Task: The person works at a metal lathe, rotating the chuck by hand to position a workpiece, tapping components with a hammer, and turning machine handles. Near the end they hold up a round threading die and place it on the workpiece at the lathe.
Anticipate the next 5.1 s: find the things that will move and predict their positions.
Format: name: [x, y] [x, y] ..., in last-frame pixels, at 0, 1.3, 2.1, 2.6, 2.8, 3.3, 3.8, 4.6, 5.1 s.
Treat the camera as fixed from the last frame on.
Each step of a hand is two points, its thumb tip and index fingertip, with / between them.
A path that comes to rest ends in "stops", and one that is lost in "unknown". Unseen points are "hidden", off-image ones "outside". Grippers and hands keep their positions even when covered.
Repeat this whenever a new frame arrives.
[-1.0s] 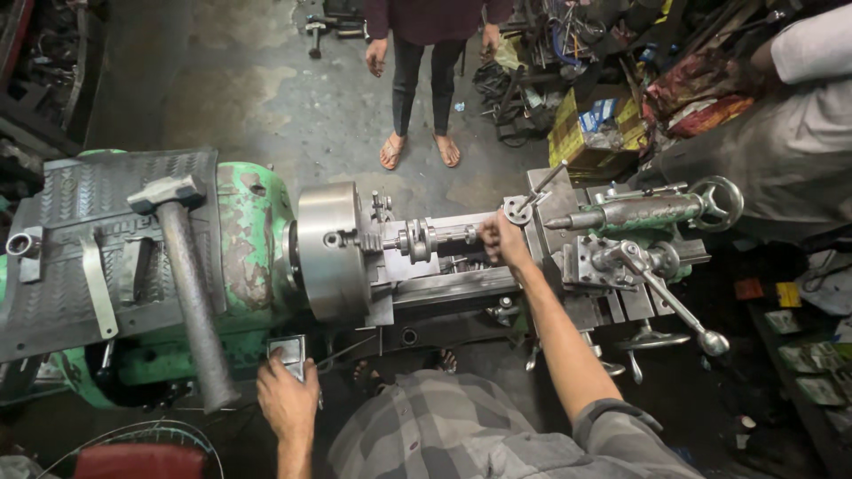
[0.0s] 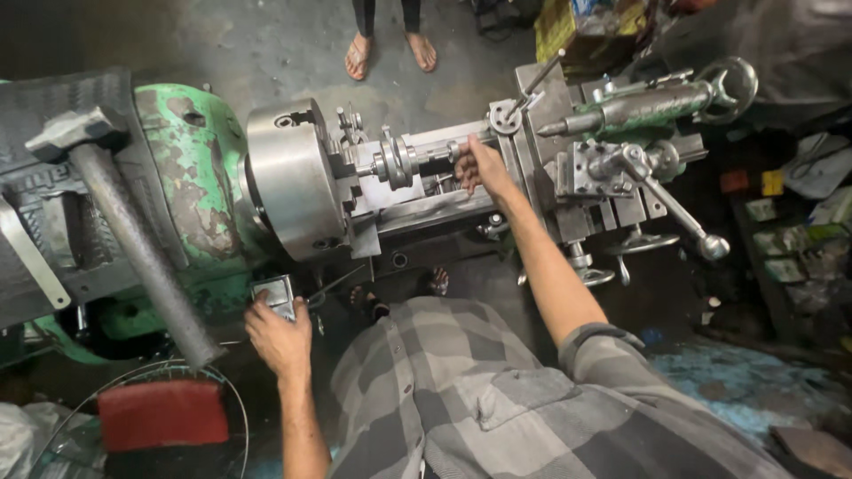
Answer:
round metal threading die: [461, 160] [456, 153] [446, 185] [430, 218] [422, 227] [424, 229] [412, 232] [409, 236] [443, 259]
right hand: [471, 131]/[455, 155] [462, 125]/[461, 136] [460, 142]/[430, 163] [460, 191]/[404, 190] [456, 205]/[394, 193] [437, 235]/[408, 223] [448, 203]/[392, 198] [448, 207]/[391, 199] [442, 259]/[437, 239]

